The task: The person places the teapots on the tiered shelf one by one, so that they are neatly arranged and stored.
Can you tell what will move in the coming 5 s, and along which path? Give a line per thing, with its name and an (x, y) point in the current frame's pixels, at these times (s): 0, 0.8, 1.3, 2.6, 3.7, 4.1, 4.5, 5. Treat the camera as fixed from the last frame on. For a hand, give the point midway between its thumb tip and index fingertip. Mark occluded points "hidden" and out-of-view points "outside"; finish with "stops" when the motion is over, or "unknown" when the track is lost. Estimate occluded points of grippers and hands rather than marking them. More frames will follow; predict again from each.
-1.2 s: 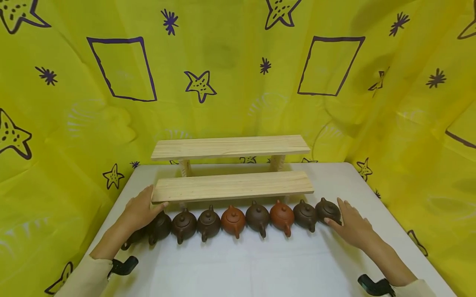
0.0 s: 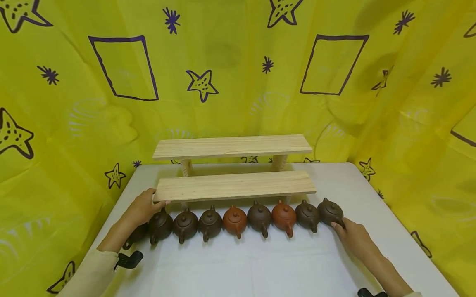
dark brown clay teapot: (330, 213) (334, 198) (333, 175) (309, 138) (297, 140) stops
right hand: (341, 227) (345, 215) (343, 192) (318, 150) (304, 149) (304, 149) (304, 150) (309, 159)

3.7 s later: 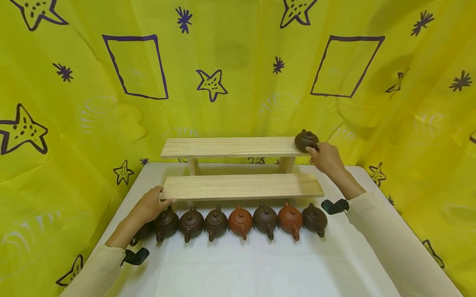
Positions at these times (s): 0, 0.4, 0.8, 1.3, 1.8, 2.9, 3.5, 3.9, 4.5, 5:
right hand: (313, 151) (313, 152) (314, 153) (319, 162) (331, 189) (323, 235) (323, 237) (324, 236) (327, 237) (330, 235)

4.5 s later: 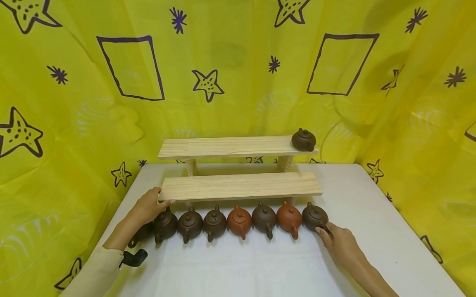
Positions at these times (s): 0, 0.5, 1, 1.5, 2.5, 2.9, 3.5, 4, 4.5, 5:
dark brown clay teapot: (315, 217) (316, 214) (312, 201) (304, 182) (286, 148) (283, 142) stops
right hand: (326, 235) (328, 233) (324, 220) (315, 201) (296, 162) (292, 154) (286, 149) (285, 150) (287, 154) (294, 172)

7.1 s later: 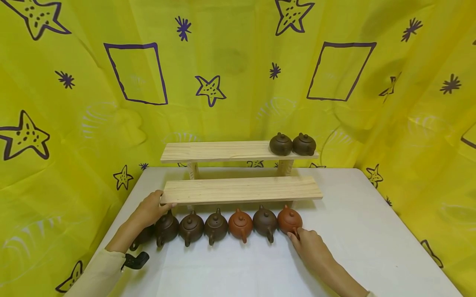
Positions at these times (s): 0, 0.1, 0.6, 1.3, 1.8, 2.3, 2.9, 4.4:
red clay teapot: (289, 220) (289, 220) (289, 221) (291, 223) (291, 223) (290, 212) (280, 188) (261, 148)
right hand: (297, 240) (297, 240) (298, 242) (300, 243) (302, 244) (301, 232) (289, 205) (270, 162)

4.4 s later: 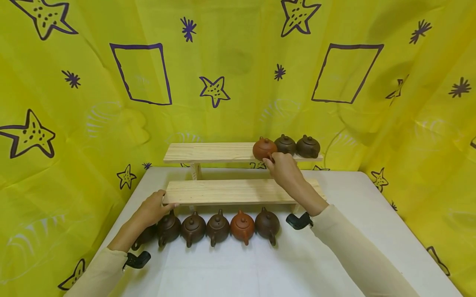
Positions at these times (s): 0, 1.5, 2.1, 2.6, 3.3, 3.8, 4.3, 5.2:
right hand: (273, 164) (266, 158) (267, 158) (274, 172) (278, 213) (276, 240) stops

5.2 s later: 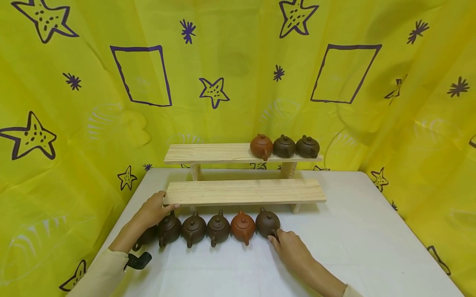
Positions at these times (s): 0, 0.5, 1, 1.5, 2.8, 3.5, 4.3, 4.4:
dark brown clay teapot: (268, 224) (268, 223) (268, 224) (269, 224) (259, 200) (244, 169) (240, 148) (240, 147)
right hand: (277, 243) (278, 243) (278, 243) (280, 243) (270, 220) (253, 187) (245, 161) (244, 159)

